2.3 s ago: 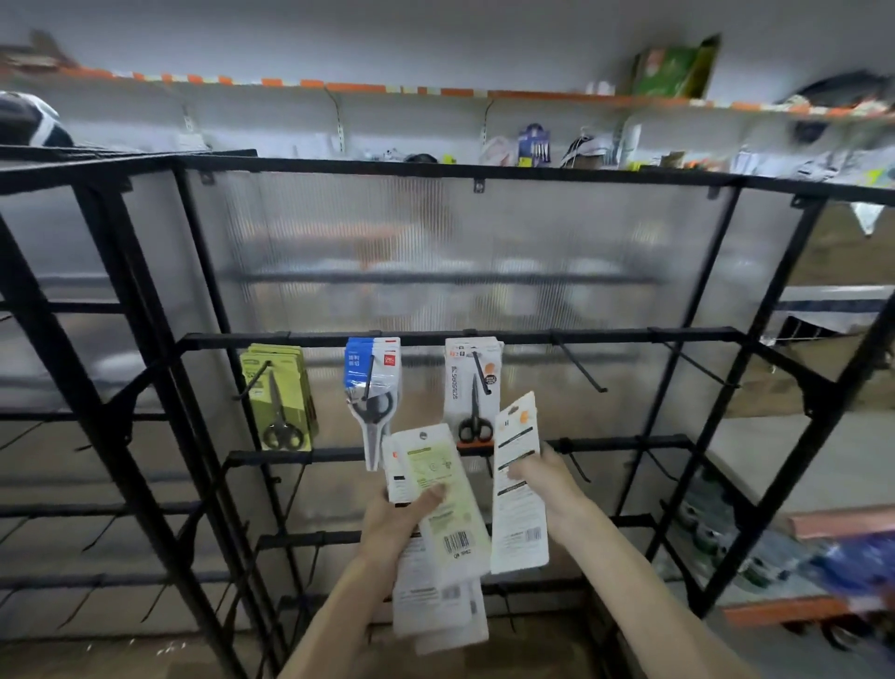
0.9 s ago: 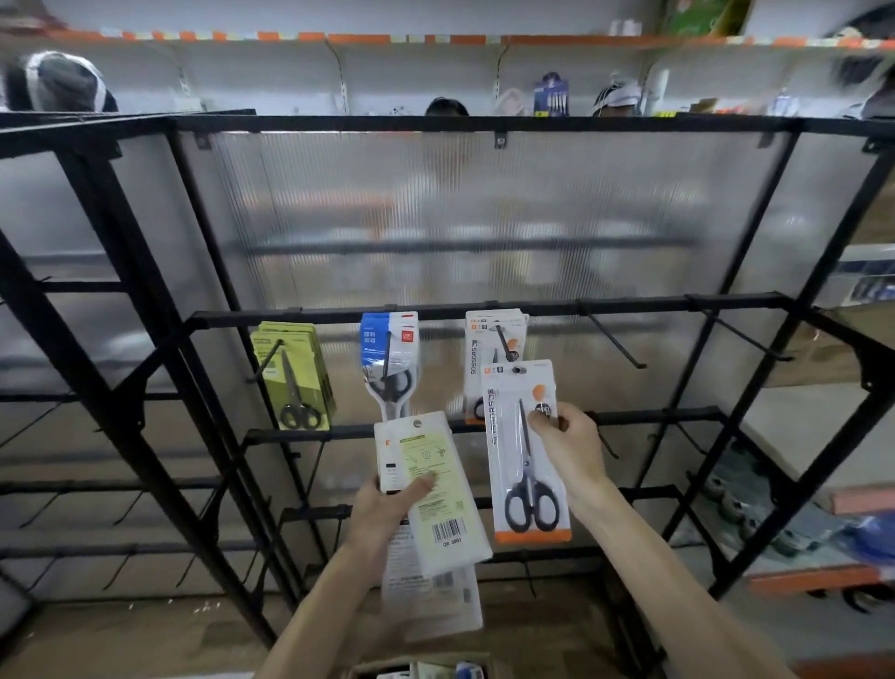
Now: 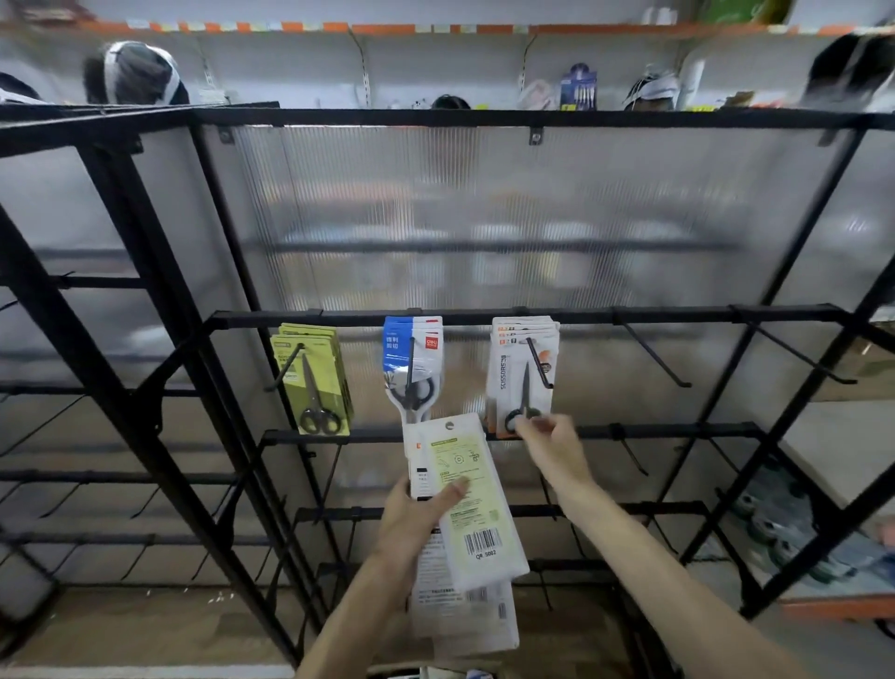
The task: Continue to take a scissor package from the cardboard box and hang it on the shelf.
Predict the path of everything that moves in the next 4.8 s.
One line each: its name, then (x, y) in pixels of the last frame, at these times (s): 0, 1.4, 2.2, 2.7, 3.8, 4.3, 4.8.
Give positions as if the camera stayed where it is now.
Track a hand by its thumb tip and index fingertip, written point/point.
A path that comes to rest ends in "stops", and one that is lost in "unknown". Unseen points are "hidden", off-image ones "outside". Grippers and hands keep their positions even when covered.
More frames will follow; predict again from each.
green scissor package: (473, 500) (527, 574) (291, 467) (295, 455) (309, 388) stops
white and orange scissor package: (434, 546) (499, 665) (179, 617) (162, 585) (194, 594) (403, 570) (557, 578)
white and orange scissor package: hidden hidden hidden hidden hidden (347, 581) (493, 569)
left hand: (468, 492)/(454, 478) (495, 578)/(471, 564) (228, 550)/(219, 541) (224, 531)/(223, 521) (263, 530)/(269, 522) (366, 544)/(366, 524) (515, 524)/(509, 503)
right hand: (514, 421)/(528, 424) (525, 556)/(549, 502) (291, 433)/(292, 435) (299, 427)/(293, 440) (246, 562)/(253, 568) (432, 535)/(445, 533) (531, 530)/(552, 517)

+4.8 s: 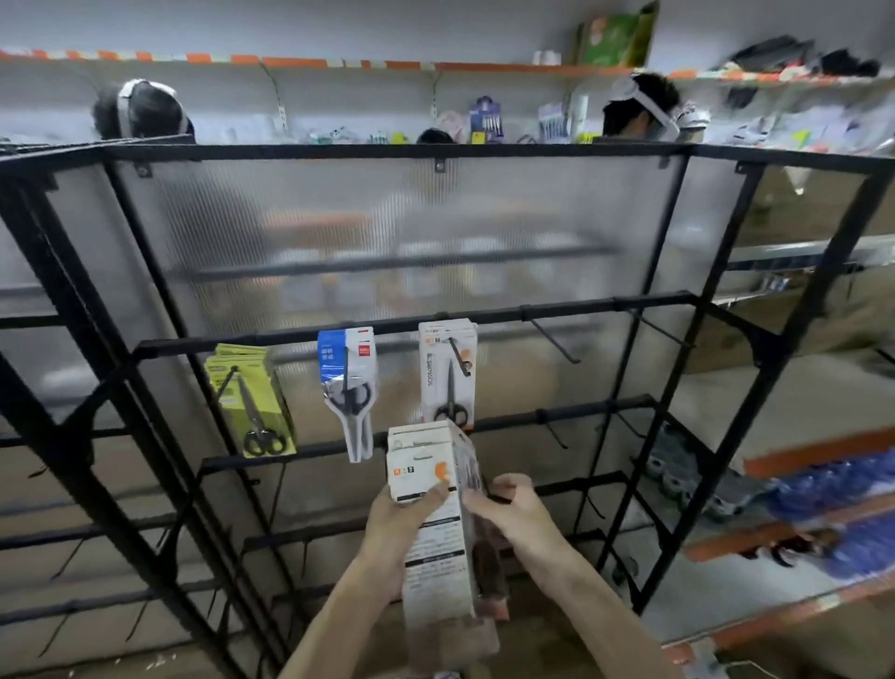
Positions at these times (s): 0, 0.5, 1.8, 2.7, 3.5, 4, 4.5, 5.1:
white and orange scissor package: (478, 521) (627, 443) (512, 393) (473, 363) (473, 363) (473, 363) (473, 363) hidden
white and orange scissor package: (432, 535) (463, 549) (421, 509) (448, 518) (487, 482) (500, 492) (479, 442) (459, 397)
white scissor package with brown back label: hidden hidden hidden hidden (454, 502) (434, 516) (412, 521) (414, 508)
left hand: (447, 492)/(442, 477) (472, 492)/(456, 484) (422, 451)/(411, 446) (437, 465)/(427, 462) (454, 463)/(441, 455) (444, 474)/(429, 467) (406, 479)/(395, 478) (408, 468)/(398, 464)
right hand: (460, 494)/(479, 483) (513, 422)/(508, 429) (481, 403)/(478, 412) (442, 490)/(456, 478) (468, 447)/(468, 461) (492, 455)/(479, 456) (481, 415)/(475, 426) (463, 382)/(461, 396)

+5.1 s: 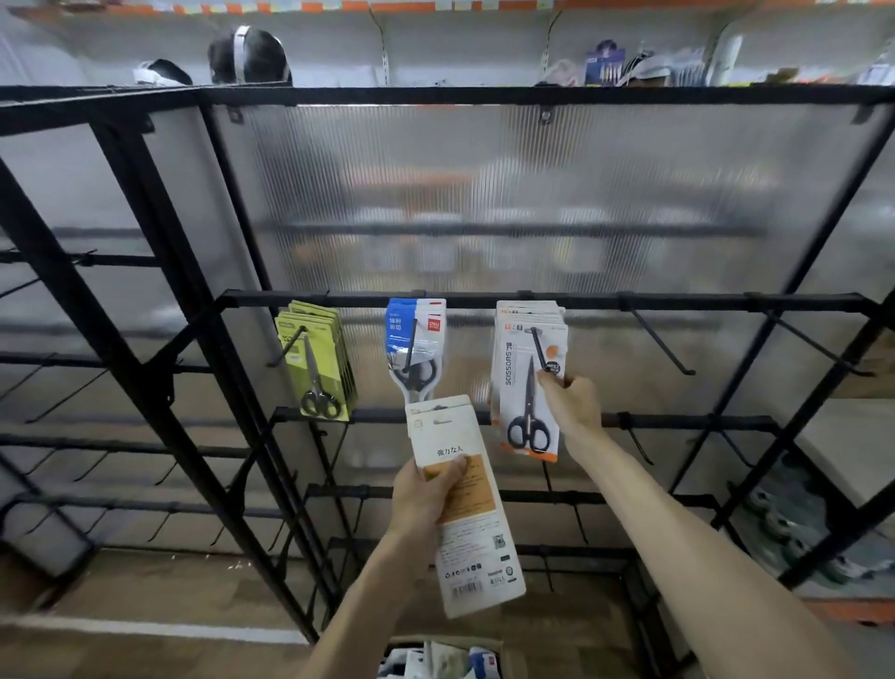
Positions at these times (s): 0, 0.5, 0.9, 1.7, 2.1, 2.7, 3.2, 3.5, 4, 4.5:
white and orange scissor package: (533, 391) (527, 371) stops
white scissor package with brown back label: (466, 508) (524, 518) (585, 549) (752, 564) (745, 532) (724, 543) (690, 525) (693, 482) (705, 458) (646, 385)
white scissor package with brown back label: hidden hidden hidden (667, 485) (743, 541) (712, 546) (660, 521) (631, 508) (615, 472) (619, 458)
left hand: (465, 463)/(455, 456) (526, 473)/(516, 461) (589, 487)/(569, 470) (668, 480)/(651, 480) (714, 484)/(700, 483) (694, 491)/(685, 491) (604, 467)/(642, 478) (623, 457)/(623, 457) (601, 440)/(601, 437) (610, 428)/(608, 430)
right hand: (540, 374)/(535, 390) (526, 484)/(531, 488) (584, 507)/(592, 514) (714, 512)/(706, 502) (722, 471)/(720, 473) (710, 499)/(699, 487) (688, 490)/(649, 454) (687, 461)/(691, 443) (697, 426)/(689, 418) (652, 356)/(646, 381)

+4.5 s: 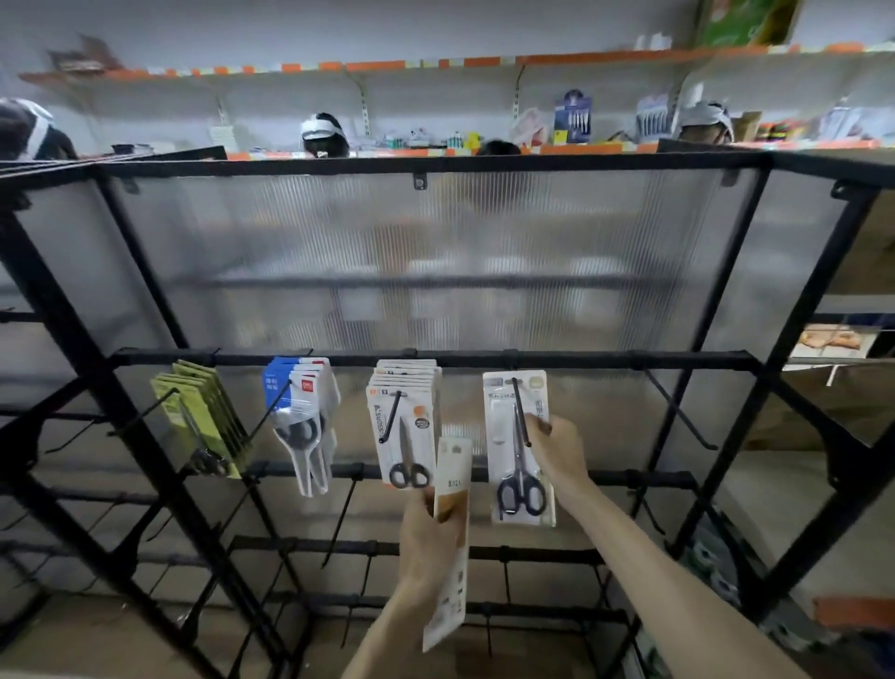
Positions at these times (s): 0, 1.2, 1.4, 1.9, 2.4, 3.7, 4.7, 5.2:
white scissor package with brown back label: (519, 448) (515, 395) (515, 395) (515, 395) hidden hidden hidden hidden
white scissor package with brown back label: (449, 535) (535, 519) (524, 506) (528, 509) (510, 425) (535, 402) stops
left hand: (463, 497)/(460, 500) (443, 551)/(432, 520) (446, 541)/(444, 504) (453, 520)/(455, 494) (440, 507)/(456, 470) (237, 590)/(240, 519) outside outside
right hand: (523, 418)/(520, 444) (560, 483)/(551, 484) (545, 467)/(536, 470) (545, 464)/(536, 464) (526, 395)/(524, 417) (276, 584)/(323, 524) outside outside

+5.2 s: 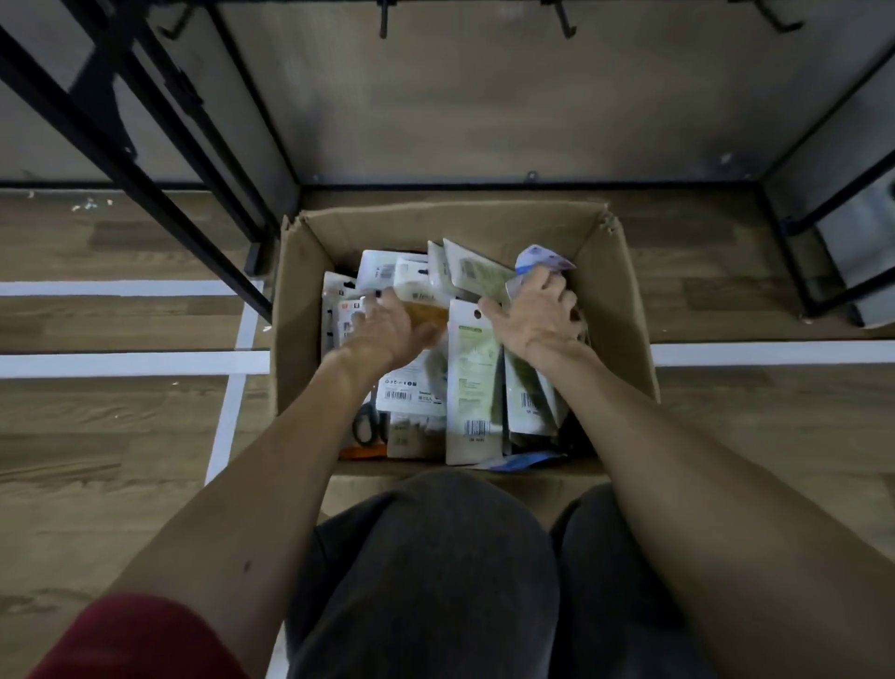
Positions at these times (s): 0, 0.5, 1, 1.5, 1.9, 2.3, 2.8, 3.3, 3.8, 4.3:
green scissor package: (529, 389) (529, 389) (515, 370) (540, 380) (517, 367) (495, 364) (449, 340) (409, 283) hidden hidden
bunch of green scissor packages: (473, 378) (479, 373) (430, 358) (425, 371) (445, 367) (435, 369) (420, 366) (367, 320) hidden hidden
left hand: (435, 327)/(392, 294) (477, 305)/(449, 315) (427, 314)/(419, 296) (476, 344)/(406, 330) (461, 289)/(446, 315) (482, 326)/(440, 318) (450, 320)/(458, 312) (406, 260)/(408, 224) unknown
right hand: (480, 299)/(533, 273) (498, 321)/(521, 310) (473, 299)/(516, 309) (477, 359)/(550, 320) (459, 351)/(484, 316) (456, 318)/(489, 318) (428, 300)/(440, 288) (384, 216)/(407, 192) unknown

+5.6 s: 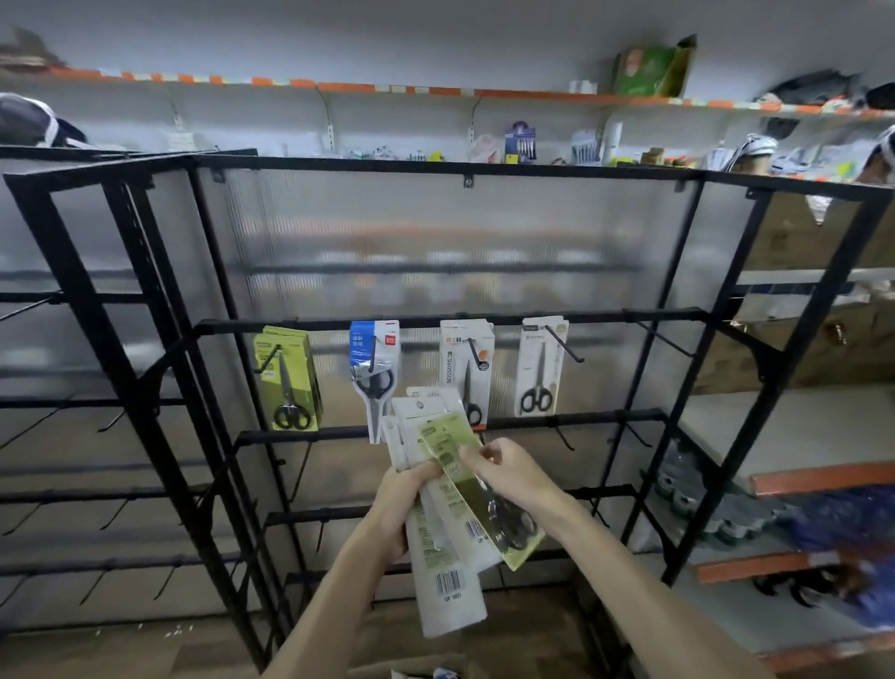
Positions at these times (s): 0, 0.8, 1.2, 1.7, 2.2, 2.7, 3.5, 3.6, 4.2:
green scissor package: (481, 490) (423, 441) (280, 427) (261, 416) (228, 373) (228, 373) (228, 373) (228, 373) hidden
green scissor package: (445, 497) (368, 493) (260, 519) (223, 521) (234, 512) (363, 481) (303, 475) (284, 462) (278, 414)
bunch of green scissor packages: (438, 532) (350, 535) (237, 564) (191, 568) (201, 563) (284, 521) (209, 548) (194, 555) (190, 548)
left hand: (443, 472)/(451, 465) (349, 480)/(353, 471) (232, 511)/(243, 501) (200, 505)/(213, 500) (208, 498)/(224, 488) (286, 485)/(305, 476) (212, 511)/(228, 496) (193, 520)/(209, 506) (190, 514)/(205, 500)
right hand: (454, 451)/(473, 458) (422, 405)/(416, 408) (292, 392)/(285, 391) (290, 385)/(293, 389) (230, 438)/(244, 446) (345, 469)/(356, 460) (292, 441)/(329, 427) (288, 426)/(302, 421) (289, 385)/(294, 389)

